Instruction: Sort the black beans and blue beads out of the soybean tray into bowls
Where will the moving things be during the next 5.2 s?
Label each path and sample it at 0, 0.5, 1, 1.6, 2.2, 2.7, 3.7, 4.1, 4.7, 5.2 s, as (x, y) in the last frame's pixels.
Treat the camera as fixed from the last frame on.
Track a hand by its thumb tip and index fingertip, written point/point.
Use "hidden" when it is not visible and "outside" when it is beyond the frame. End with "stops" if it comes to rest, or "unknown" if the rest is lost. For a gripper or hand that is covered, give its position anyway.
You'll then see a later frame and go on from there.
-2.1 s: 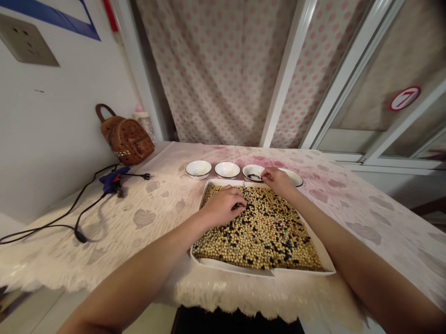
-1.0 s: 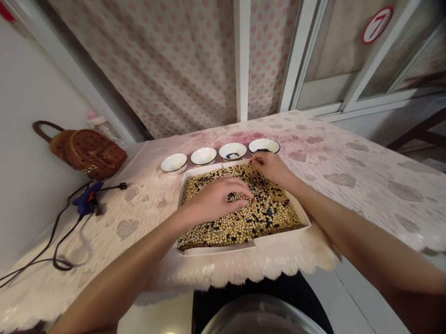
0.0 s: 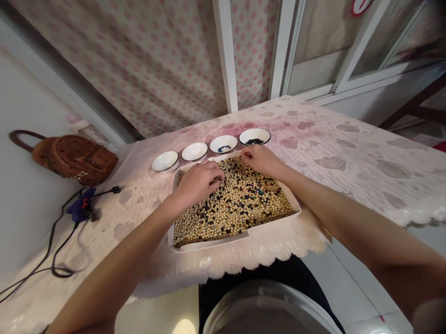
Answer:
blue bead: (242, 200) (242, 200) (240, 202) (222, 147) hidden hidden hidden hidden hidden hidden
left hand: (219, 180)/(223, 182) (235, 205)/(243, 205) (236, 202)/(238, 207) (220, 151)/(224, 150) (218, 159)/(224, 157) (240, 203)/(245, 201) (236, 201)/(240, 203) (235, 201)/(239, 203) (239, 202)/(239, 205) (238, 199)/(237, 203)

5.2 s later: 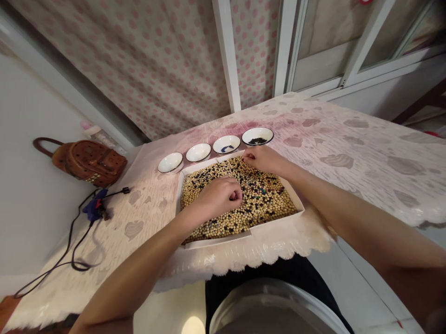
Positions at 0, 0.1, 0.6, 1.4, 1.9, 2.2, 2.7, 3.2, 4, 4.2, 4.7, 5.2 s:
blue bead: (241, 199) (238, 194) (241, 200) (240, 198) (238, 198) (238, 188) (224, 149) hidden hidden hidden hidden hidden
left hand: (240, 198)/(239, 203) (237, 194)/(238, 200) (238, 201)/(241, 203) (234, 200)/(239, 203) (233, 198)/(238, 200) (235, 191)/(238, 191) (223, 151)/(225, 150) (225, 165)/(229, 164) (250, 198)/(256, 197) (252, 198)/(256, 199) (251, 199)/(255, 200) (256, 200)/(256, 203)

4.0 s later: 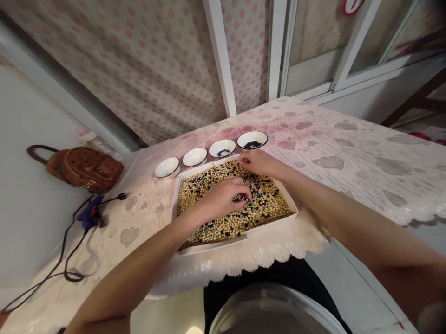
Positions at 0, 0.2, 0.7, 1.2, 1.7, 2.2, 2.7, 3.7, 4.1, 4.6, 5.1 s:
blue bead: (253, 196) (253, 196) (253, 196) (253, 196) (250, 201) (252, 204) (221, 151) hidden hidden hidden hidden
blue bead: hidden hidden hidden hidden hidden hidden (258, 193) (258, 193) (259, 193) (255, 188) (237, 162)
left hand: (246, 201)/(251, 200) (247, 201)/(251, 202) (247, 202)/(250, 203) (251, 203)/(251, 206) (247, 203)/(250, 206) (250, 207)/(250, 207) (219, 153)/(219, 153) (256, 195)/(262, 194) (257, 195)/(260, 196) (254, 190)/(257, 191) (236, 163)/(238, 162)
right hand: (241, 163)/(240, 166) (241, 163)/(239, 166) (241, 163)/(240, 166) (241, 163)/(240, 167) (241, 163)/(239, 166) (241, 164)/(240, 166) (242, 163)/(241, 167) (245, 151)/(242, 156) stops

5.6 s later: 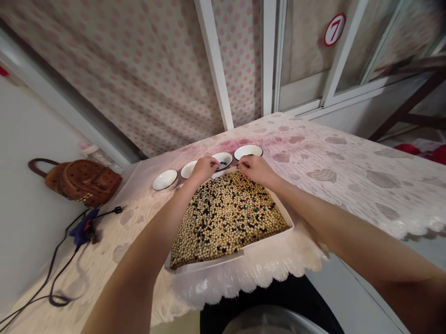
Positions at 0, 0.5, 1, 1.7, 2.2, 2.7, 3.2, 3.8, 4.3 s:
blue bead: hidden hidden hidden hidden (251, 212) (252, 211) (251, 209) (251, 212) (216, 164)
left hand: (217, 166)/(221, 166) (236, 192)/(241, 192) (256, 213)/(261, 214) (234, 201)/(241, 204) (249, 213)/(251, 213) (250, 212)/(252, 215) (248, 211)/(251, 216) (248, 214)/(250, 217) (215, 166)/(216, 166)

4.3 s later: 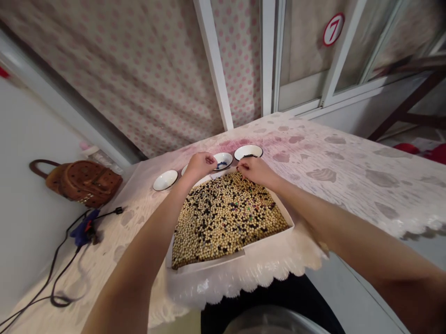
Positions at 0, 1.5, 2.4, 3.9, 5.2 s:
blue bead: hidden (242, 209) (239, 208) (216, 166) hidden
left hand: (216, 165)/(216, 165) (238, 210)/(245, 211) (236, 208)/(242, 210) (215, 167)/(215, 166) (227, 205)/(230, 205)

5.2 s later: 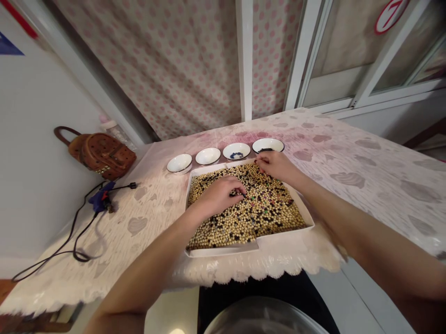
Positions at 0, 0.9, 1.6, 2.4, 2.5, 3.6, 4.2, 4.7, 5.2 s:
blue bead: (245, 195) (249, 196) (234, 157) hidden hidden hidden hidden hidden hidden
blue bead: hidden hidden hidden (252, 204) (252, 204) (234, 174) (228, 157) hidden hidden
left hand: (242, 196)/(246, 196) (246, 198)/(249, 198) (233, 158)/(234, 159) (250, 206)/(256, 206) (249, 205)/(255, 206) (233, 175)/(235, 176) (227, 158)/(228, 157) (211, 180)/(213, 182) (233, 194)/(239, 184)

